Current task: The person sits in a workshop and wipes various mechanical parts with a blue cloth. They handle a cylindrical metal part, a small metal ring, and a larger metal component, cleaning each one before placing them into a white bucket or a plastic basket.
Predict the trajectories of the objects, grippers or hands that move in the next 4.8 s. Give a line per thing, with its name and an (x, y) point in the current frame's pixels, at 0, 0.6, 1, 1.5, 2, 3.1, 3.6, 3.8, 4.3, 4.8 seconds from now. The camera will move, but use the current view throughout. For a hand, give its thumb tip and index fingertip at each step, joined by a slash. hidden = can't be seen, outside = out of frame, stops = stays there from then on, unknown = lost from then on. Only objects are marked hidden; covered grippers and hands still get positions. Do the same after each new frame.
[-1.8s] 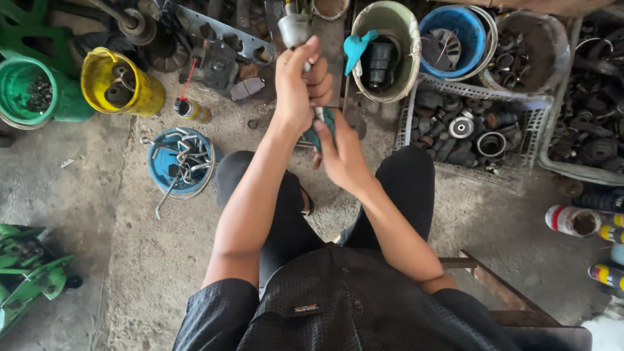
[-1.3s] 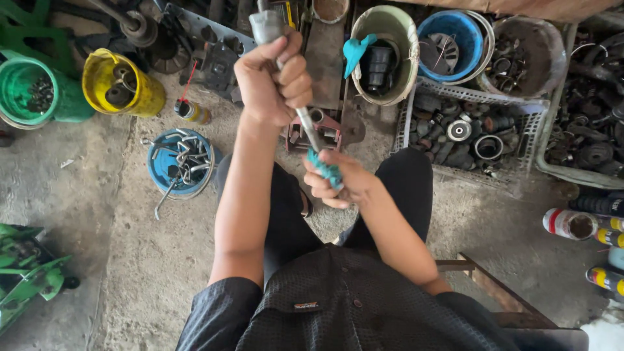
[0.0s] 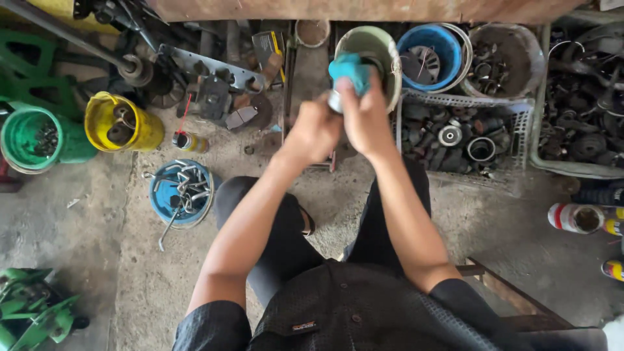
metal socket wrench: (333, 103) (322, 134) (359, 124) (371, 139) (351, 171) (343, 155) (312, 147) (308, 144) (312, 146) (290, 149)
teal wiping cloth: (350, 72) (382, 94) (379, 98) (391, 111) (384, 109) (355, 91) (363, 96) (366, 101) (394, 111) (360, 130)
left hand: (339, 117)/(342, 107) (370, 134)/(359, 123) (372, 133)/(360, 137) (383, 149)/(364, 144) (370, 123)/(367, 156) (361, 108)/(367, 128) (364, 122)/(346, 120) (346, 128)/(344, 126) (381, 132)/(349, 110) (356, 136)/(355, 125)
right hand: (342, 83)/(347, 70) (362, 94)/(370, 102) (394, 91)/(379, 87) (372, 107)/(362, 92) (414, 88)/(384, 84) (396, 87)/(352, 92) (379, 89)/(369, 99) (345, 99)/(362, 101) (375, 100)/(391, 113) (351, 136)/(352, 118)

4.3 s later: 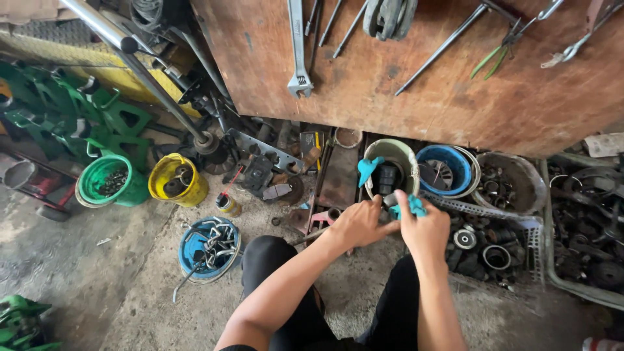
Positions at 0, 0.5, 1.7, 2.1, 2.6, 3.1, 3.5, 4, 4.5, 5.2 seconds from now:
metal socket wrench: (341, 225) (325, 224) (302, 199) (283, 177) (296, 203) (294, 213) (295, 213) (286, 215) stops
teal wiping cloth: (410, 206) (384, 213) (460, 224) (447, 246) (444, 252) (439, 248) (439, 243) (436, 244) (430, 241) (403, 227)
black metal engine mount: (255, 175) (255, 175) (255, 175) (255, 175) (255, 175) (255, 175) (255, 175) (260, 179) (258, 182) (326, 149)
left hand: (399, 225)/(373, 205) (378, 224)/(378, 215) (349, 186)/(338, 184) (302, 164)/(298, 167) (300, 211)/(296, 213) (299, 224)/(299, 223) (300, 222)/(298, 220) (255, 181)/(248, 167) (250, 190)/(248, 179) (312, 152)/(320, 143)
right hand: (396, 195)/(408, 208) (377, 216)/(378, 204) (471, 222)/(458, 238) (454, 245)/(441, 244) (452, 250)/(438, 247) (446, 246)/(433, 244) (446, 240)/(434, 239) (441, 244)/(430, 242) (437, 241)/(424, 239) (405, 226)/(398, 219)

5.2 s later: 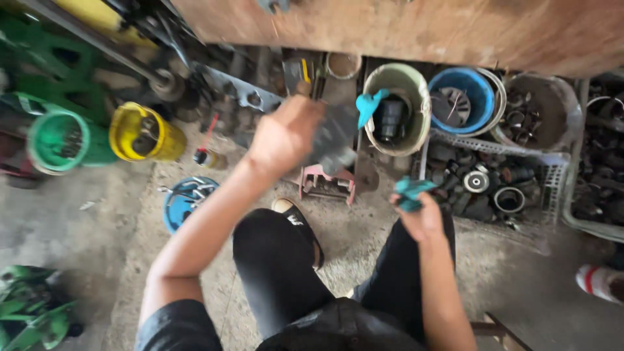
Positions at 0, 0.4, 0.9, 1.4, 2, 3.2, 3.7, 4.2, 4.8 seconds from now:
teal wiping cloth: (411, 192) (411, 203) (411, 225) (416, 233) (433, 218) (428, 223) (418, 226) hidden hidden
black metal engine mount: (331, 137) (438, 237) (412, 219) (403, 261) (398, 243) (403, 259) (396, 263) (387, 255) (384, 244)
left hand: (310, 125)/(321, 113) (406, 202)/(431, 185) (412, 196)/(419, 182) (372, 187)/(443, 194) (370, 169)/(438, 185) (386, 195)/(438, 209) (362, 193)/(432, 182) (348, 183)/(411, 170) (350, 176)/(408, 168)
right hand: (414, 191)/(407, 182) (432, 222)/(401, 205) (396, 232)/(411, 199) (426, 244)/(429, 207) (444, 233)/(451, 196) (436, 230)/(423, 201) (426, 235)/(426, 200) (413, 235)/(411, 199) (416, 215)/(417, 177)

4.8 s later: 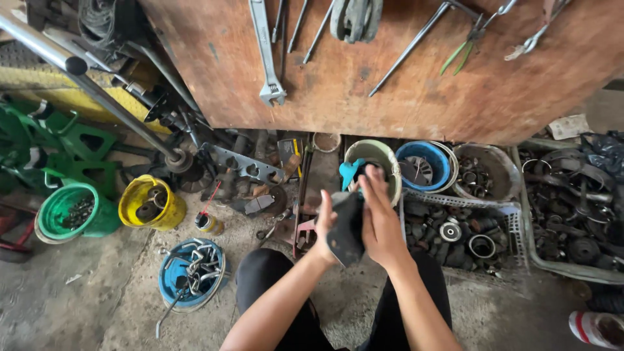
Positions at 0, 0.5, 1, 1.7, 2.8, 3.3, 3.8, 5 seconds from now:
teal wiping cloth: hidden (329, 215) (336, 212) (346, 207) (355, 220) (339, 217) (347, 218) (364, 213)
black metal engine mount: (347, 228) (346, 216) (329, 231) (343, 231) (330, 224) (315, 212) (322, 211) (336, 215)
left hand: (321, 192)/(365, 184) (303, 192)/(350, 172) (295, 192)/(350, 174) (364, 256)/(373, 241) (324, 227)/(358, 190) (292, 206)/(333, 174) (294, 207)/(330, 175) (313, 201)/(351, 180)
right hand: (369, 208)/(362, 175) (319, 257)/(294, 233) (357, 233)/(344, 204) (350, 216)/(327, 193) (363, 221)/(352, 206) (344, 217)/(336, 196) (354, 225)/(350, 198) (356, 216)/(359, 209)

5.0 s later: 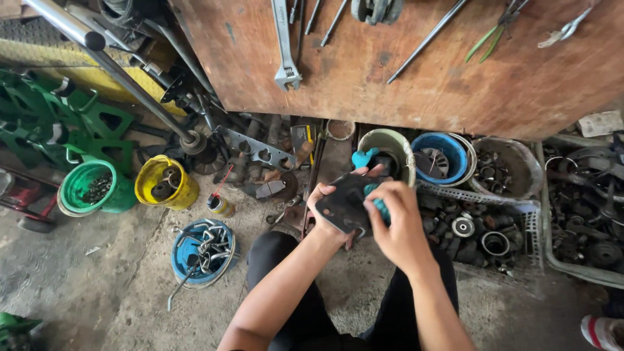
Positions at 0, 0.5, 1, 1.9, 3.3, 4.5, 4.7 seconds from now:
teal wiping cloth: (377, 202) (360, 221) (354, 223) (441, 202) (382, 183) (365, 190) (353, 209)
black metal engine mount: (349, 203) (347, 200) (354, 197) (402, 205) (369, 184) (370, 170) (364, 175)
left hand: (326, 188)/(366, 168) (325, 188)/(364, 173) (331, 187)/(366, 174) (378, 201)/(393, 183) (356, 191)/(355, 177) (352, 191)/(354, 175) (344, 190)/(344, 173)
right hand: (369, 205)/(373, 198) (351, 223)/(348, 216) (345, 229)/(341, 220) (442, 189)/(435, 179) (384, 199)/(382, 181) (357, 190)/(359, 177) (348, 206)/(350, 195)

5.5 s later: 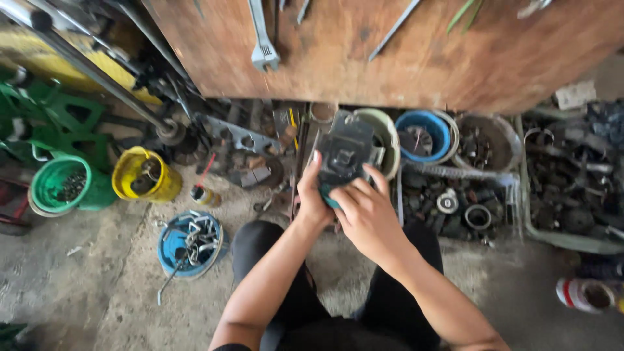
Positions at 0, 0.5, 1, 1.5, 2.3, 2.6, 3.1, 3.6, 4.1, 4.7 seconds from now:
teal wiping cloth: (332, 202) (346, 173) (364, 164) (347, 164) (329, 179) (319, 195) (368, 193) (358, 215) (335, 211) (333, 215)
black metal engine mount: (344, 154) (345, 150) (345, 144) (354, 154) (340, 147) (317, 150) (224, 167) (252, 205) (269, 196) (283, 187)
left hand: (314, 152)/(336, 150) (325, 160)/(330, 139) (331, 157)/(322, 140) (322, 166)/(334, 147) (305, 165)/(312, 140) (279, 156)/(303, 139) (187, 172)/(204, 167) (243, 200)/(245, 201) (258, 193)/(260, 197) (276, 189)/(272, 184)
right hand: (338, 205)/(335, 195) (350, 184)/(352, 173) (361, 171)/(364, 159) (345, 164)/(349, 149) (326, 181)/(325, 166) (323, 202)/(324, 187) (371, 189)/(374, 180) (357, 213)/(358, 207) (332, 210)/(334, 205) (329, 216)/(335, 209)

